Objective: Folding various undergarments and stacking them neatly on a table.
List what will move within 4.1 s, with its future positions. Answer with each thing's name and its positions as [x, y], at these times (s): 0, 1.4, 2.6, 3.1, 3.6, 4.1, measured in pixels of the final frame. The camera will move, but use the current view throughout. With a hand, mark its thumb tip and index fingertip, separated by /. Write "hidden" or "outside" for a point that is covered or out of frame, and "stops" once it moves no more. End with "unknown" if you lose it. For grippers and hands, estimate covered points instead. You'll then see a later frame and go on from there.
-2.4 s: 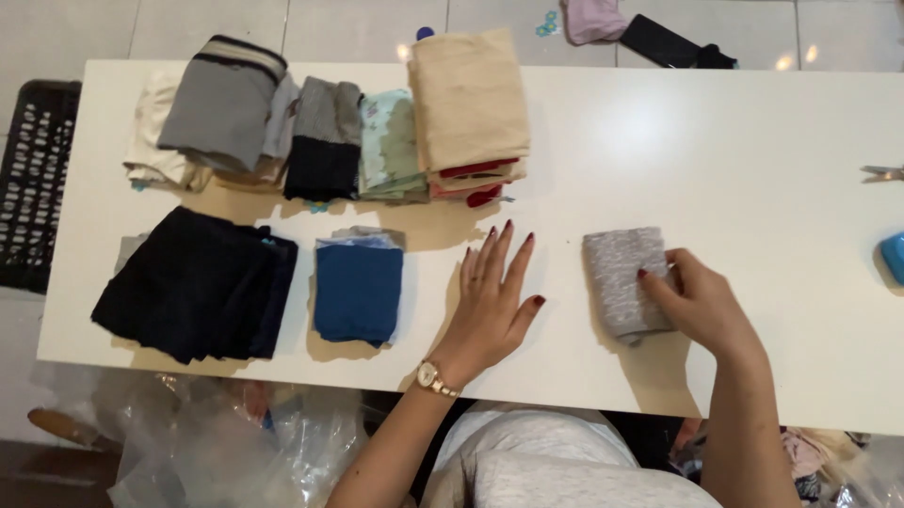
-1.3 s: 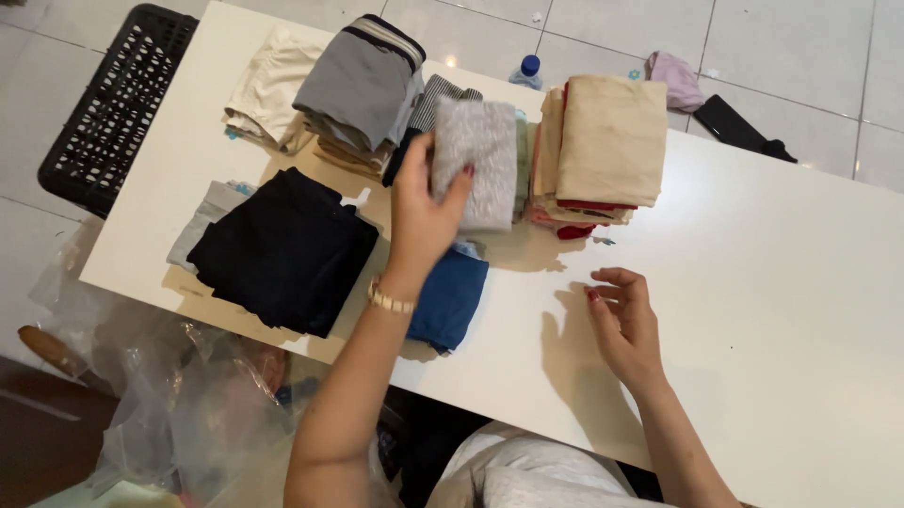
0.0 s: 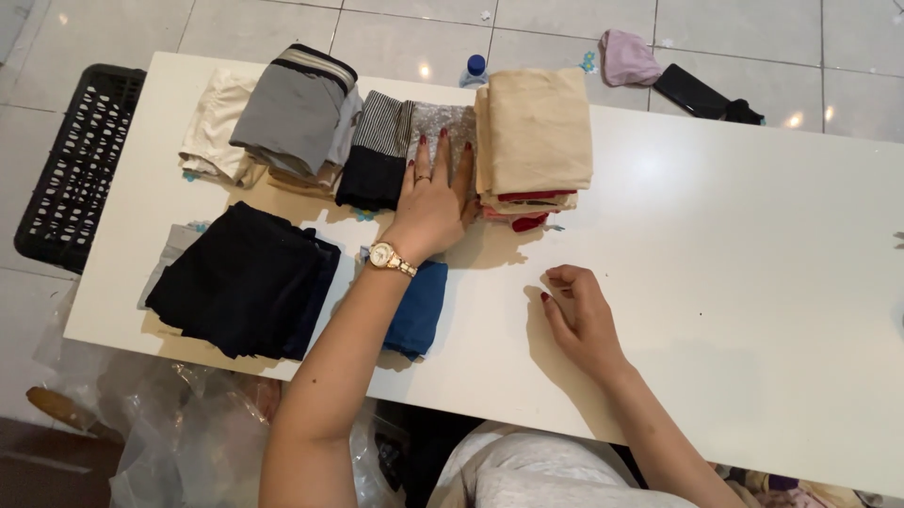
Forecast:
grey speckled folded underwear: [442, 141] [462, 156] stops
pink underwear: hidden hidden outside outside [843, 371] [757, 318]
left hand: [473, 204]/[465, 154] [746, 343]/[770, 296] [758, 351]/[768, 306] [752, 345]/[771, 303] [762, 338]/[778, 298] [755, 277]/[738, 278]
right hand: [548, 299]/[554, 276] outside outside outside outside [860, 348]/[874, 355]

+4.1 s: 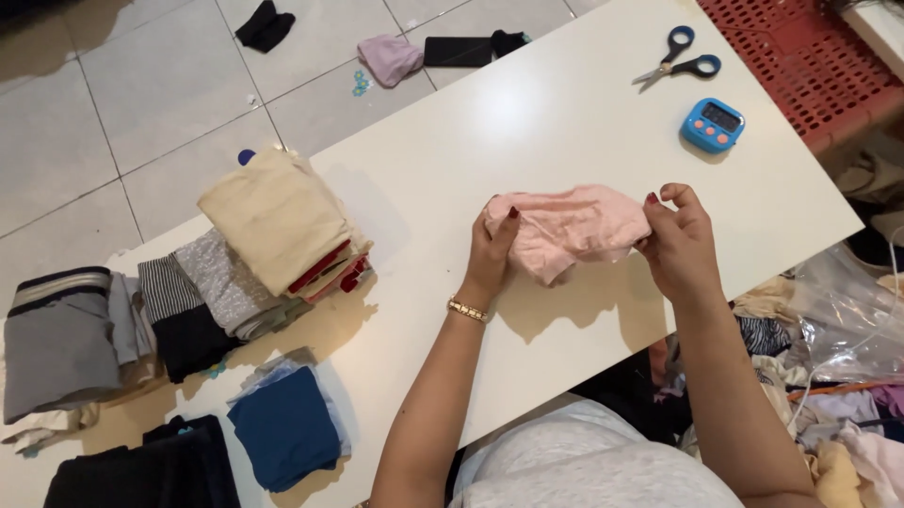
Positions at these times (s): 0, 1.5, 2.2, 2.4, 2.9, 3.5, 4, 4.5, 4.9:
pink underwear: [568, 229] [512, 259] [555, 97] [510, 177] [513, 209] [539, 268] [541, 279] [526, 265] [522, 264]
left hand: [529, 208]/[530, 210] [450, 226]/[449, 211] [392, 106]/[376, 118] [434, 256]/[425, 249] [420, 317]/[426, 314] [418, 336]/[419, 325] [412, 280]/[402, 271] [418, 254]/[402, 243] [535, 290]/[517, 244]
right hand: [655, 196]/[668, 194] [588, 278]/[594, 270] [726, 59]/[715, 56] [646, 193]/[637, 190] [639, 250]/[626, 240] [673, 268]/[682, 270] [645, 216]/[645, 212] [614, 213]/[646, 173] [543, 271]/[549, 225]

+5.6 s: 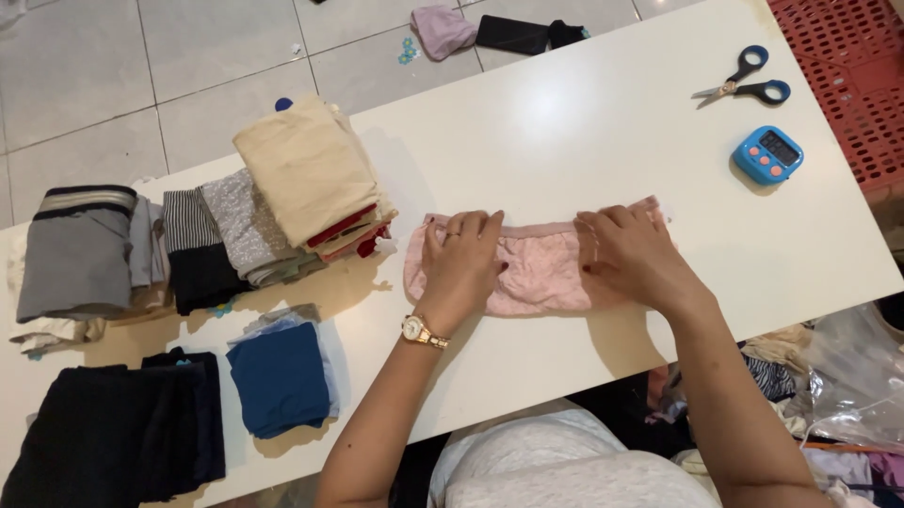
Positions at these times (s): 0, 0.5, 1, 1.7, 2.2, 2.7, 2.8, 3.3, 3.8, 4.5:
pink underwear: [541, 264] [544, 258] [535, 232] [536, 233] [533, 228] [534, 226] [534, 227] [533, 232] [529, 227] [532, 219]
left hand: [500, 265]/[500, 218] [491, 245]/[495, 235] [528, 284]/[493, 257] [523, 244]/[521, 203] [520, 245]/[515, 203] [519, 243]/[513, 202] [518, 244]/[513, 203] [492, 237]/[482, 201] [507, 271]/[498, 245] [482, 238]/[478, 235]
right hand: [594, 266]/[581, 222] [605, 255]/[611, 237] [607, 282]/[643, 244] [606, 264]/[605, 237] [573, 263]/[575, 256] [573, 255]/[577, 253] [582, 254]/[585, 251] [765, 232]/[757, 242] [601, 248]/[595, 230] [592, 240]/[587, 228]

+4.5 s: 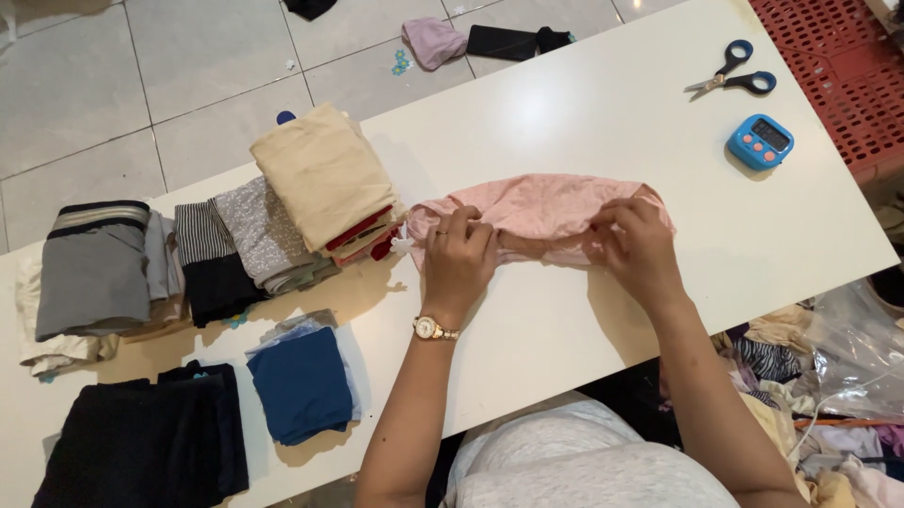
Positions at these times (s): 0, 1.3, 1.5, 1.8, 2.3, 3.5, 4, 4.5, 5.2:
pink underwear: [540, 214] [578, 200] [580, 203] [586, 198] [571, 218] [575, 199] [566, 212] [556, 246] [546, 236]
left hand: [492, 235]/[488, 233] [494, 252]/[503, 250] [502, 255]/[507, 255] [514, 266]/[511, 263] [519, 253]/[515, 266] [525, 251]/[529, 234] [513, 250]/[529, 243] [523, 250]/[526, 240] [512, 240]/[502, 215]
right hand: [599, 232]/[594, 220] [564, 288]/[529, 262] [564, 320]/[532, 270] [516, 348]/[533, 260] [579, 294]/[569, 256] [540, 278]/[556, 226] [563, 278]/[577, 234] [578, 280]/[591, 254] [575, 224]/[590, 208]

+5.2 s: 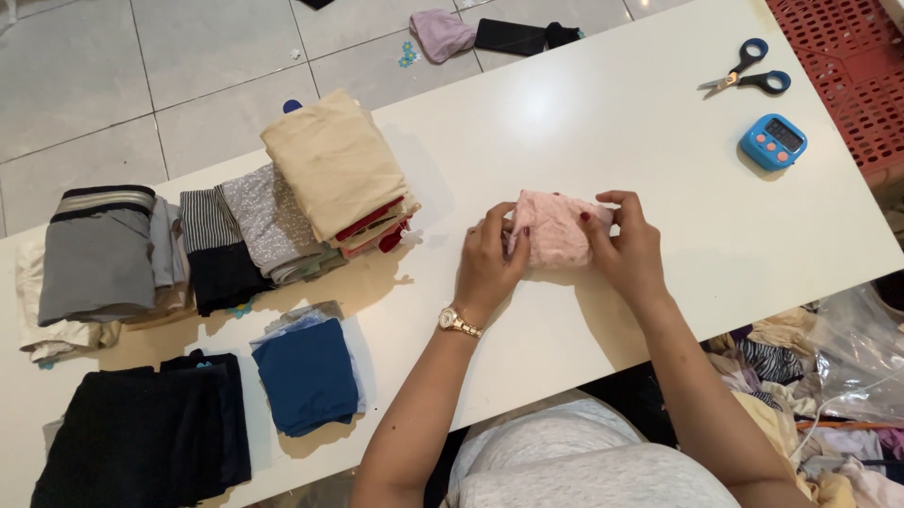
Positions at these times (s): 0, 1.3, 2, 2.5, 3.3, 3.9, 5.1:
pink underwear: [558, 230] [544, 239] [427, 209] [252, 214] [246, 217] [263, 211] [263, 211]
left hand: [525, 234]/[515, 207] [515, 231]/[508, 210] [490, 227]/[484, 208] [494, 219]/[468, 189] [504, 226]/[484, 194] [511, 225]/[492, 194] [525, 229]/[531, 213]
right hand: [589, 219]/[604, 202] [554, 219]/[565, 223] [454, 216]/[454, 165] [272, 234]/[246, 221] [236, 292]/[236, 231] [300, 322]/[257, 271] [888, 345]/outside

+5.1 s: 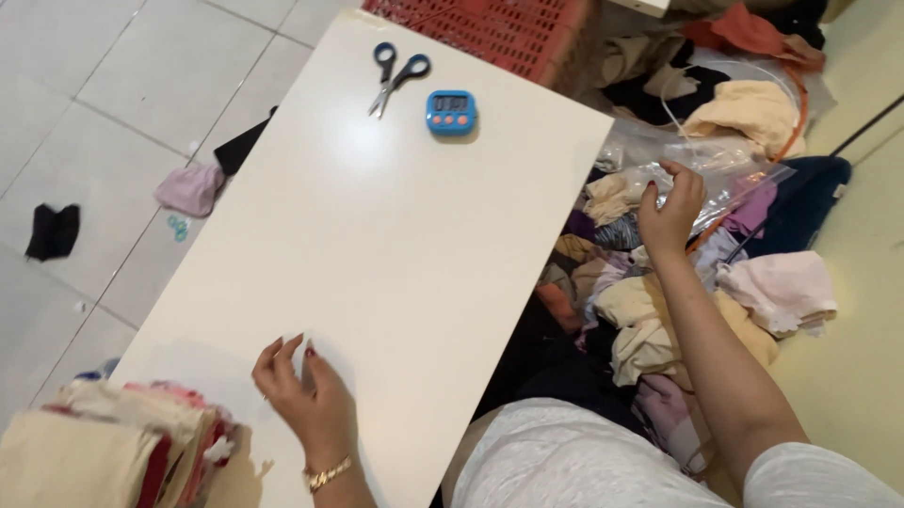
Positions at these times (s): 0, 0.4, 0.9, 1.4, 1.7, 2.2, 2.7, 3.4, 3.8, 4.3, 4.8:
pale yellow underwear: [610, 198] [610, 198] [605, 192] [596, 146] [367, 314] [355, 371] [330, 330] [312, 283] [328, 297] [338, 331] [326, 302]
left hand: [310, 356]/[306, 338] [312, 353]/[307, 336] [315, 354]/[310, 337] [311, 357]/[304, 339] [327, 361]/[301, 342] [287, 376]/[290, 370] [209, 385]/[198, 366] [286, 363]/[283, 359] [213, 371]/[155, 368] [319, 365]/[302, 332] [183, 401]/[185, 408]
right hand: [654, 186]/[659, 167] [602, 221]/[602, 216] [602, 204]/[596, 212] [634, 137]/[624, 133] [398, 244]/[400, 243] [391, 333]/[362, 301] [376, 222]/[347, 214] [403, 279]/[403, 271] [398, 301]/[390, 268] [393, 281]/[386, 293] [392, 146]/[401, 151]

